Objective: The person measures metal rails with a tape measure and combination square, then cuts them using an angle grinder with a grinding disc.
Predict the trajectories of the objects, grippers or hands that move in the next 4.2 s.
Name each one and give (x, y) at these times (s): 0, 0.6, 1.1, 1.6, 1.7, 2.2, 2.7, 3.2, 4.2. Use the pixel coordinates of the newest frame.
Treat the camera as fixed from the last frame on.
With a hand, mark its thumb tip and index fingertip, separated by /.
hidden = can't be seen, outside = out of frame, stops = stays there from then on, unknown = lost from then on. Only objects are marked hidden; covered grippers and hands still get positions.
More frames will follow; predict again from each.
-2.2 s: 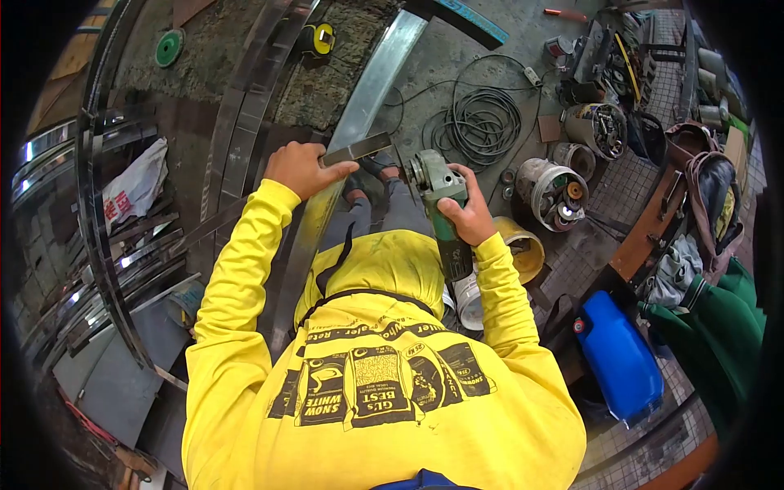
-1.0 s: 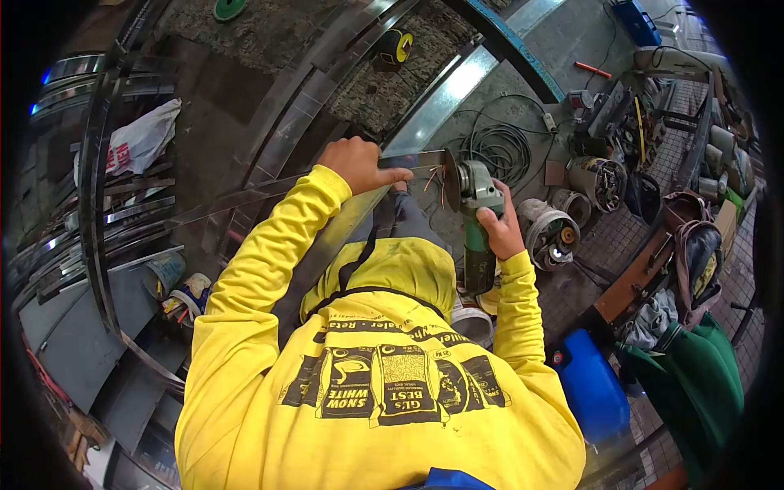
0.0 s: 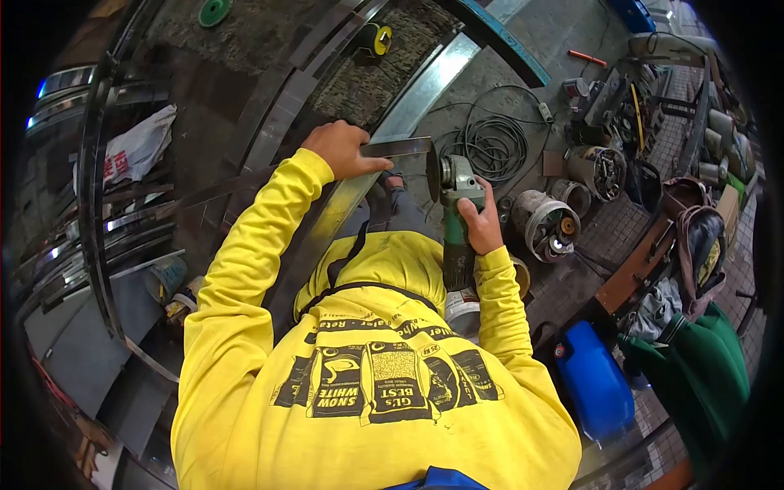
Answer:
green angle grinder: (458, 218) (464, 210) (463, 209) (465, 216) (463, 214) (469, 213) (471, 212) (502, 250) (478, 296)
short square metal tube: (294, 169) (276, 173) (281, 173) (293, 167) (296, 167) (290, 172) (284, 172) (274, 159) (285, 196)
left hand: (390, 169)/(359, 148) (388, 167)/(356, 150) (389, 167)/(357, 151) (385, 160)/(351, 140) (384, 165)/(353, 140) (394, 168)/(355, 146) (391, 167)/(354, 150) (333, 157)/(305, 137) (226, 201)/(240, 195)
right hand: (460, 200)/(470, 178) (464, 192)/(475, 167) (464, 193)/(472, 170) (471, 198)/(475, 179) (467, 194)/(473, 174) (466, 194)/(477, 169) (469, 197)/(475, 172) (517, 249)/(501, 226) (519, 300)/(480, 251)

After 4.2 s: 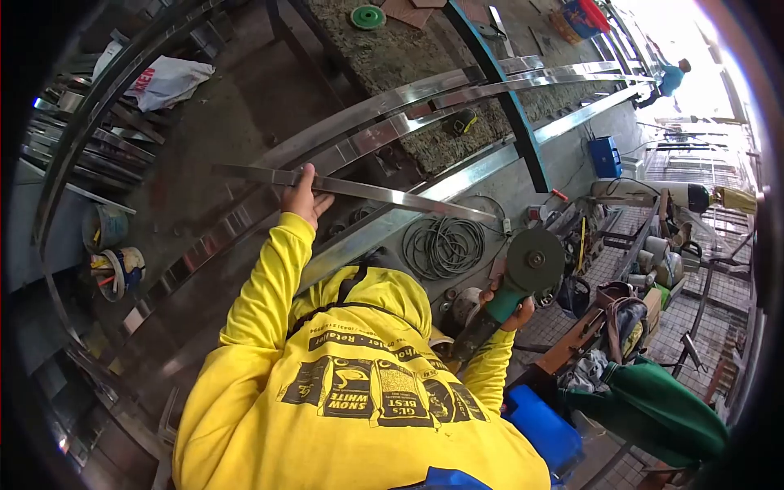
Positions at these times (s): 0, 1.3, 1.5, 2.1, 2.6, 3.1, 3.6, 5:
green angle grinder: (505, 300) (546, 172) (566, 169) (556, 124) (380, 32) (422, 46) (398, 47) (398, 47)
short square metal tube: (355, 190) (356, 209) (349, 219) (255, 214) (244, 251) (288, 249) (327, 229) (338, 160)
yellow and black tape measure: (462, 124) (462, 124) (462, 124) (462, 124) (462, 124) (462, 124) (462, 124) (275, 297)
left hand: (305, 162)/(308, 168) (528, 239)/(502, 214) (440, 200)/(434, 176) (286, 194)/(261, 189) (191, 257)/(184, 253) (239, 215)/(243, 207) (333, 204)/(329, 189) (228, 291)/(266, 297)
right hand: (534, 302)/(510, 270) (538, 179)/(538, 164) (563, 180)/(558, 161) (556, 138)/(546, 120) (366, 26)/(369, 35) (405, 46)/(414, 47) (483, 42)/(496, 56) (269, 327)/(254, 310)

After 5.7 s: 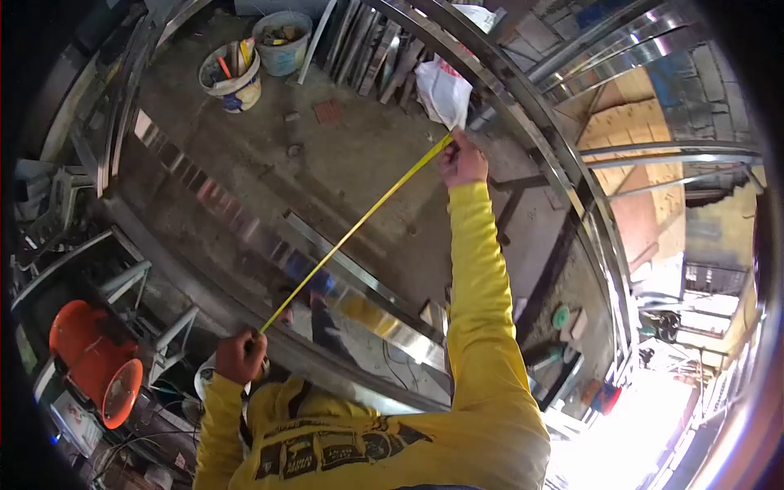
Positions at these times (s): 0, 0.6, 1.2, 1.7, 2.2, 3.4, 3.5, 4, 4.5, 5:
short square metal tube: (437, 321) (437, 321) (437, 321) (437, 321) (437, 321) (442, 334) (440, 324) (406, 319) (392, 315) (396, 367)
yellow and black tape measure: (251, 347) (281, 332) (279, 322) (274, 320) (275, 321) (454, 441) (463, 441) (460, 431) (459, 431) (455, 428)
left hand: (268, 342)/(261, 339) (287, 297)/(285, 290) (279, 284)/(278, 282) (270, 276)/(270, 278) (271, 277)/(271, 277) (459, 317)/(448, 322) (462, 314)/(451, 321) (455, 313)/(443, 322) (452, 305)/(433, 308) (453, 413)/(461, 412)
right hand: (458, 129)/(455, 136) (448, 72)/(452, 68) (459, 73)/(461, 70) (453, 71)/(454, 70) (449, 72)/(449, 74) (451, 444)/(456, 442) (463, 445)/(470, 447) (465, 435)/(472, 436) stops

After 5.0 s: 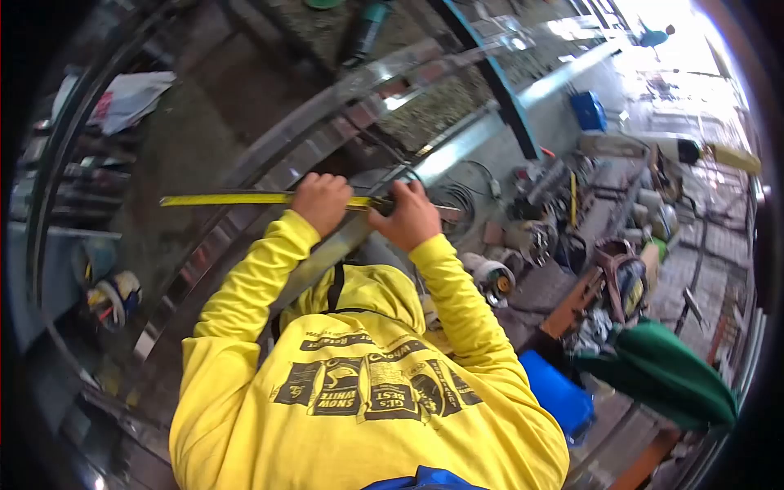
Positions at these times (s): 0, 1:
short square metal tube: (355, 202) (374, 195)
yellow and black tape measure: (385, 206) (458, 204)
left hand: (341, 210)/(341, 199) (318, 202)/(326, 182)
right hand: (373, 212)/(394, 193) (451, 209)/(468, 200)

